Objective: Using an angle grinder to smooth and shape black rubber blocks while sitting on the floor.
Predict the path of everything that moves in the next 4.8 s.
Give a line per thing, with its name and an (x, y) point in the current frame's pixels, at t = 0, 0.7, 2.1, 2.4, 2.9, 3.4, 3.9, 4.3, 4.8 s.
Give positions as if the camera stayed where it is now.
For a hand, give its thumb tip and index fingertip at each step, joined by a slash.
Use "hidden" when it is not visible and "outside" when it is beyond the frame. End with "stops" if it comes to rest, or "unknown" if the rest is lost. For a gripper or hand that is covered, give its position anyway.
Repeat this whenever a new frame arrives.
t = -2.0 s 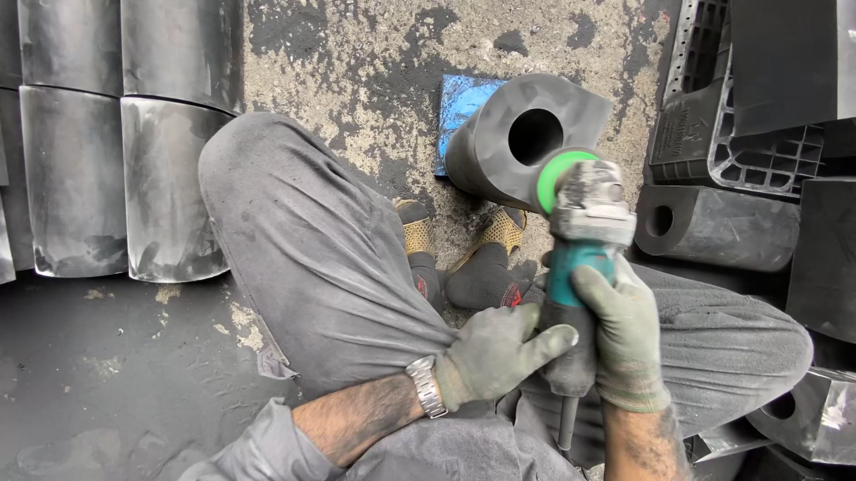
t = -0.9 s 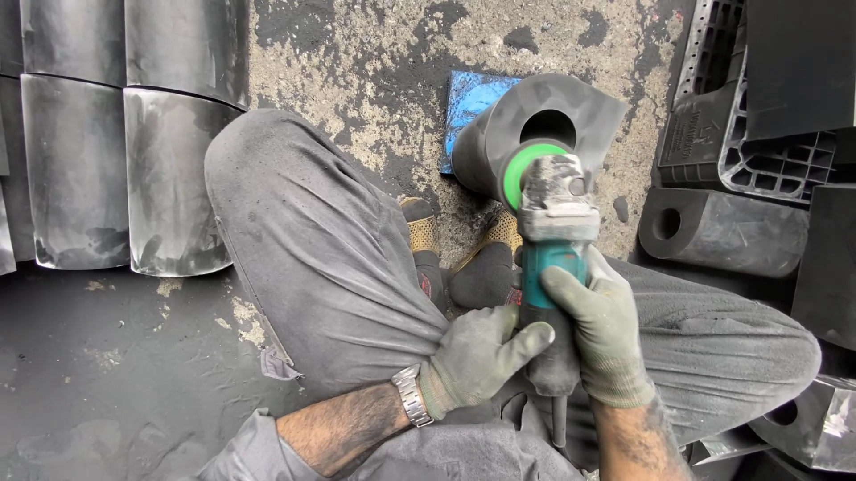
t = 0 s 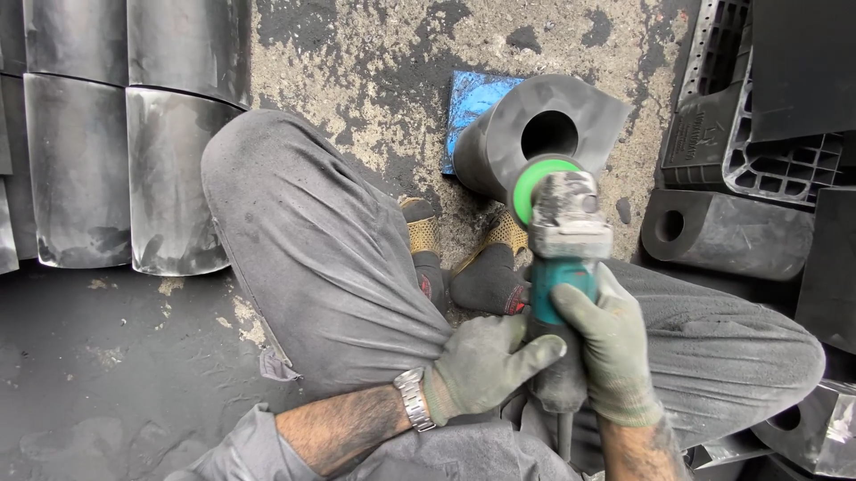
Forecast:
teal angle grinder with green disc: (563, 271) (588, 288) (720, 350) (722, 361) (700, 352) (672, 338) (636, 289) (493, 217) (441, 192)
black D-shaped rubber block with hole: (535, 139) (535, 139) (555, 153) (547, 158) (557, 166) (529, 157) (551, 156) stops
left hand: (565, 350)/(540, 346) (579, 363)/(531, 365) (575, 229)/(572, 166) (542, 230)/(518, 182) (560, 125)/(501, 141) (452, 104)/(447, 135) (477, 152)/(487, 166) (467, 238)/(477, 234) (425, 217)/(418, 206)
right hand: (561, 286)/(554, 261) (590, 302)/(577, 273) (751, 381)/(707, 331) (752, 392)/(710, 328) (729, 375)/(689, 325) (695, 359)/(657, 313) (648, 300)/(617, 262) (481, 217)/(486, 205) (428, 190)/(439, 183)

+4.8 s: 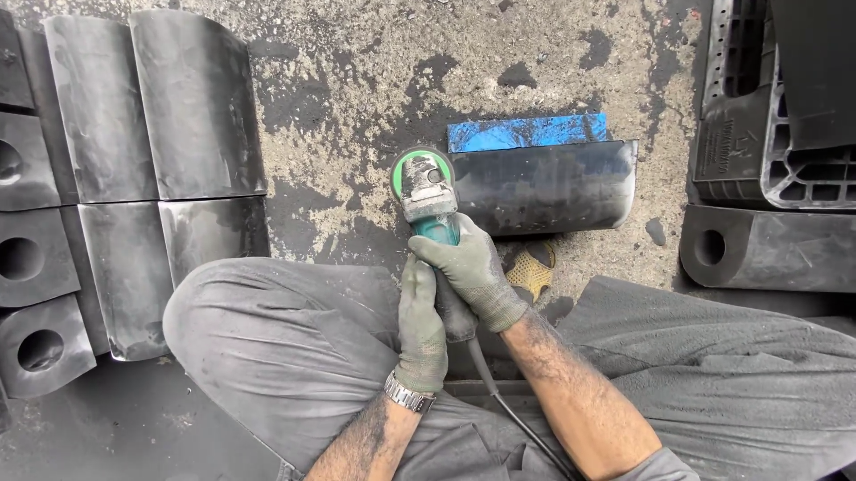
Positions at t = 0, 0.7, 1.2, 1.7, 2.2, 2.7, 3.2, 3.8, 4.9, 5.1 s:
teal angle grinder with green disc: (435, 238) (506, 228) (521, 218) (609, 217) (586, 212) (772, 267) (777, 334) (731, 335) (724, 341) (723, 347)
black D-shaped rubber block with hole: (538, 188) (538, 188) (538, 188) (538, 188) (538, 188) (538, 188) (533, 180) (429, 195) (479, 189) (530, 176)
left hand: (420, 267)/(419, 250) (486, 251)/(483, 231) (505, 242)/(498, 223) (594, 231)/(584, 212) (567, 233)/(557, 211) (645, 232)/(649, 206) (612, 196)/(604, 190) (464, 239)/(424, 199) (510, 143)/(458, 153) (598, 144)/(535, 158)
right hand: (416, 243)/(432, 228) (490, 227)/(498, 219) (506, 216)/(512, 209) (605, 207)/(598, 202) (576, 207)/(577, 201) (795, 254)/(762, 244) (801, 326)/(776, 304) (749, 324)/(729, 300) (744, 334)/(721, 301) (740, 339)/(718, 311)

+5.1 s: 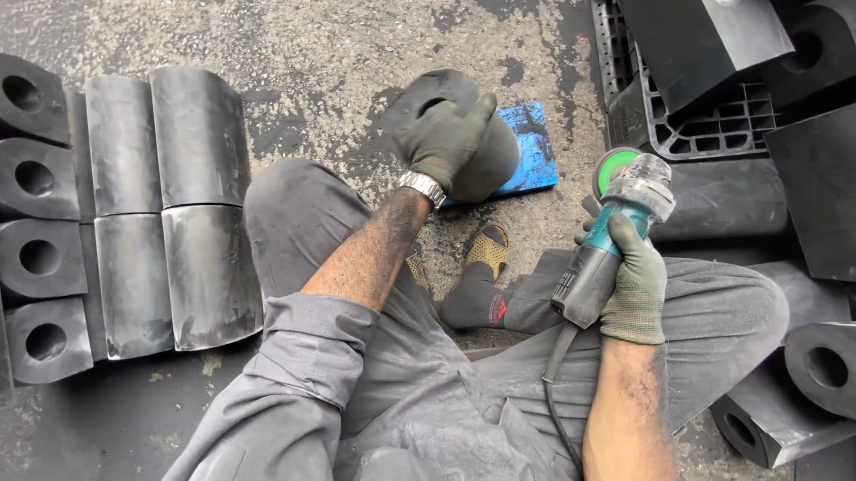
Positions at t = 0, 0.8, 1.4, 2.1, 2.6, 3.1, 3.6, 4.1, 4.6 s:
teal angle grinder with green disc: (615, 234) (635, 244) (610, 279) (509, 272) (526, 275) (527, 277) (528, 279) (615, 265) (561, 260)
black D-shaped rubber block with hole: (452, 138) (485, 132) (490, 167) stops
left hand: (493, 107)/(458, 133) (532, 222)/(518, 132) (519, 208)/(497, 210) (499, 298)/(507, 325) (518, 303)/(515, 331) (518, 303)/(531, 323) (517, 309)/(526, 330) (595, 323)/(572, 336) (557, 302)/(539, 326)
right hand: (617, 216)/(609, 212) (644, 228)/(631, 225) (608, 274)/(594, 261) (501, 273)/(501, 263) (520, 275)/(519, 266) (522, 283)/(522, 268) (521, 283)/(522, 272) (638, 273)/(602, 264) (567, 255)/(550, 259)

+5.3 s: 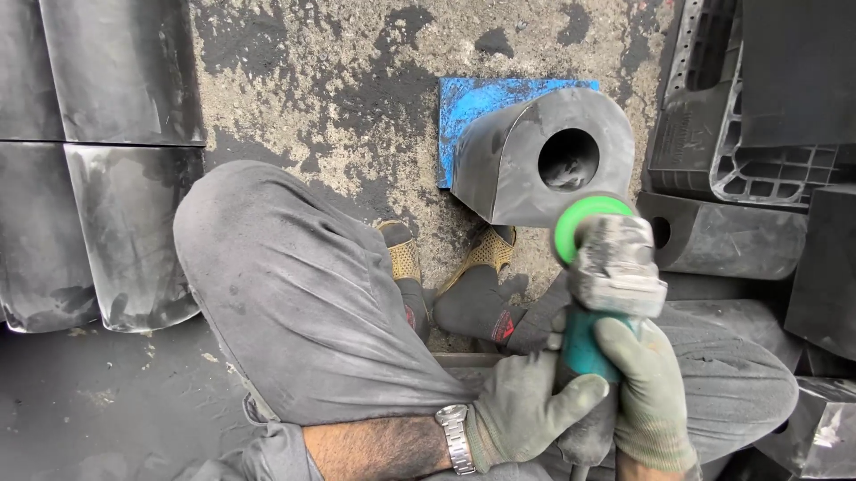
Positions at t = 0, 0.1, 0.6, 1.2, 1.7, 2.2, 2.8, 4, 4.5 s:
teal angle grinder with green disc: (602, 317) (574, 313) (557, 305) (583, 307) (588, 301) (588, 291) (630, 321) (621, 332) (644, 324)
left hand: (599, 387)/(558, 380) (583, 384)/(552, 373) (575, 378)/(551, 361) (580, 375)/(552, 364) (583, 371)/(558, 359) (578, 359)/(556, 360) (610, 381)/(572, 375) (609, 393)/(569, 380) (631, 391)/(582, 382)
right hand: (606, 323)/(578, 302) (570, 321)/(551, 299) (554, 312)/(536, 288) (582, 314)/(555, 296) (590, 305)/(562, 288) (594, 293)/(566, 268) (647, 329)/(610, 300) (635, 336)/(602, 311) (660, 328)/(620, 303)

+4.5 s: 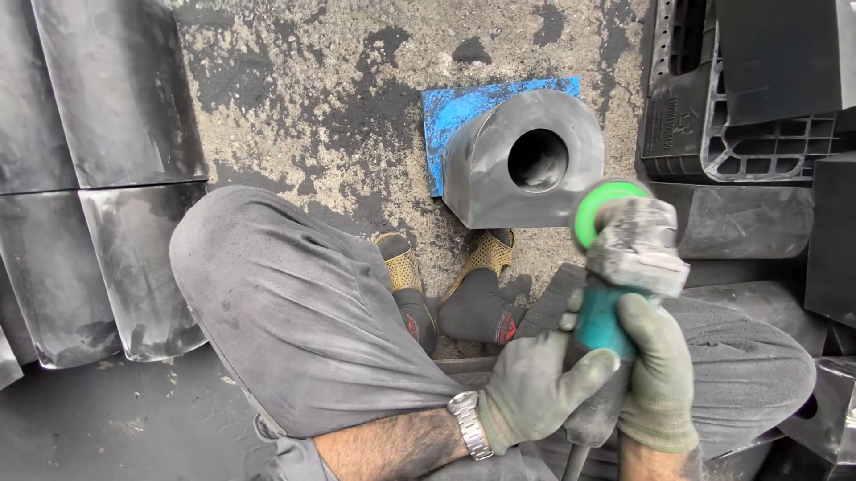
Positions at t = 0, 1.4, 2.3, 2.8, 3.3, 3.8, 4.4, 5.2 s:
teal angle grinder with green disc: (618, 301) (624, 359) (556, 334) (605, 325) (611, 326) (568, 332) (577, 320) (587, 316)
black D-shaped rubber block with hole: (524, 160) (524, 138) (522, 175) stops
left hand: (608, 368)/(567, 365) (506, 130)/(480, 65) (530, 153)/(571, 104) (531, 156)/(569, 106) (530, 157)/(571, 109) (525, 157)/(568, 105) (557, 137)/(564, 113) (559, 113)/(523, 131)
right hand: (631, 302)/(595, 283) (644, 364)/(607, 329) (560, 339)/(536, 323) (618, 320)/(589, 301) (623, 322)/(590, 306) (567, 336)/(543, 314) (581, 320)/(554, 302) (596, 313)/(566, 298)

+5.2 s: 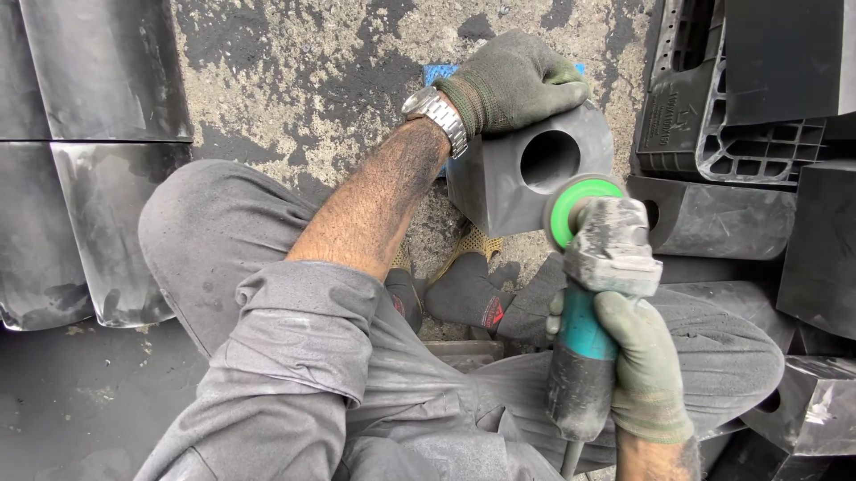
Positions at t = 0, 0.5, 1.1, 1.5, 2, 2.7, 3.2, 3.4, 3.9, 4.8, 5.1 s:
teal angle grinder with green disc: (597, 301) (593, 298) (600, 303) (583, 305) (604, 305) (598, 301) (580, 323) (624, 301) (615, 314) (623, 350) (600, 338)
left hand: (581, 92)/(541, 110) (579, 88)/(553, 102) (578, 86)/(552, 101) (578, 87)/(549, 106) (579, 90)/(549, 111) (581, 87)/(566, 94) (577, 88)/(566, 98) (577, 89)/(551, 105) (576, 92)/(565, 96) (531, 145)/(561, 22) (528, 154)/(592, 49)
right hand: (607, 297)/(575, 283) (607, 292)/(572, 280) (618, 295)/(581, 276) (596, 302)/(559, 287) (617, 300)/(577, 279) (615, 297)/(573, 279) (594, 325)/(557, 307) (648, 293)/(599, 281) (630, 311)/(589, 289) (647, 353)/(599, 321) (618, 338)/(577, 319)

